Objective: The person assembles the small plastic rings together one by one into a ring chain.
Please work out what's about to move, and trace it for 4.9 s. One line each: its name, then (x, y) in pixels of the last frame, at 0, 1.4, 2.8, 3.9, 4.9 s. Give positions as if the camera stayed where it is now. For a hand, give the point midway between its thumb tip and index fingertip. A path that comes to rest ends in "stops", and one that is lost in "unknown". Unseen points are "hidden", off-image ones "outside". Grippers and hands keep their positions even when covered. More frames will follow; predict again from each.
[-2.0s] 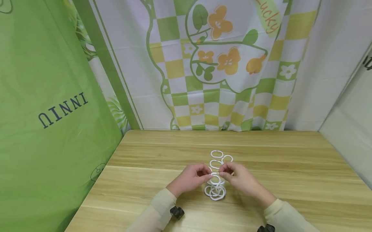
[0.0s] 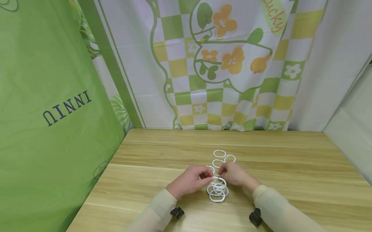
white plastic C-ring: (222, 175) (224, 177) (226, 178) (222, 185) (220, 185)
right hand: (223, 174) (229, 172) (231, 172) (225, 179) (224, 179)

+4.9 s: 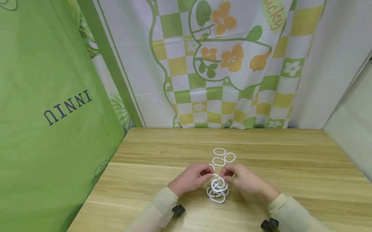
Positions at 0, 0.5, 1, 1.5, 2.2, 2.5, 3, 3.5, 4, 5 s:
white plastic C-ring: (230, 157) (230, 157) (230, 157) (230, 157) (230, 157) (229, 157) (229, 157) (230, 162) (233, 166) (232, 171)
right hand: (224, 177) (224, 170) (223, 172) (225, 167) (230, 151) (231, 151) (232, 154) (233, 157) (236, 158) (234, 164)

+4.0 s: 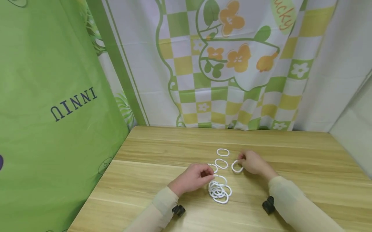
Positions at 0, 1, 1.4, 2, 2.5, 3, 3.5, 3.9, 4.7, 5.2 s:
white plastic C-ring: (237, 167) (237, 172) (233, 179) (228, 183) (227, 185) (226, 179) (221, 177) (216, 179) stops
right hand: (240, 160) (239, 165) (234, 171) (230, 176) (229, 178) (230, 173) (227, 172) (223, 168) (227, 161) (227, 162)

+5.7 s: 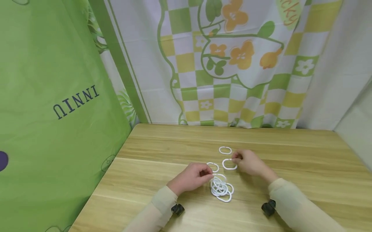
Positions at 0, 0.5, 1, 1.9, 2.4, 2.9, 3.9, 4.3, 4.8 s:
white plastic C-ring: (230, 164) (227, 172) (225, 179) (226, 176) (223, 175) (215, 175) (214, 177) (215, 178) hidden
white plastic C-ring: (213, 167) (213, 167) (213, 167) (213, 167) (213, 167) (213, 167) (213, 170) (217, 165) (223, 171)
right hand: (235, 159) (232, 166) (229, 172) (230, 171) (227, 169) (218, 164) (219, 167) (222, 161) (227, 166)

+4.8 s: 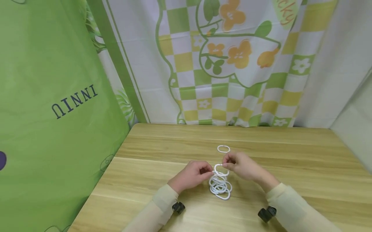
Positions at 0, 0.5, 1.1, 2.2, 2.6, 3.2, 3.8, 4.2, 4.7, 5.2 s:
white plastic C-ring: (221, 169) (222, 178) (224, 179) (225, 174) (224, 171) (220, 170) (219, 170) (218, 169) (218, 169) (218, 165)
left hand: (215, 173) (217, 173) (218, 173) (217, 175) (220, 171) (217, 169) (215, 170) (214, 168) (214, 169) (214, 164)
right hand: (225, 165) (225, 172) (226, 173) (229, 167) (228, 165) (229, 157) (229, 147) (228, 146) (230, 151) (229, 147)

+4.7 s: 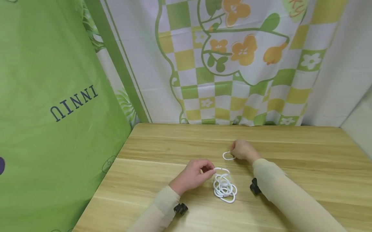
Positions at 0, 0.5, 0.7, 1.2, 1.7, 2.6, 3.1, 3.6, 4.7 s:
white plastic ring chain: (224, 186) (224, 186) (224, 185) (226, 186) (226, 188) (231, 176) (240, 163) (245, 161) (247, 162)
white plastic C-ring: (222, 172) (222, 167) (224, 166) (227, 163) (228, 163) (239, 147) (248, 135) (255, 135) (283, 137)
white plastic C-ring: (229, 156) (229, 151) (229, 152) (231, 163) (230, 167) (243, 138) (254, 124) (262, 125) (297, 129)
left hand: (217, 171) (218, 166) (219, 165) (222, 160) (225, 159) (227, 168) (235, 198) (233, 190) (203, 175)
right hand: (234, 152) (233, 148) (233, 148) (235, 156) (236, 158) (249, 132) (261, 120) (270, 119) (305, 125)

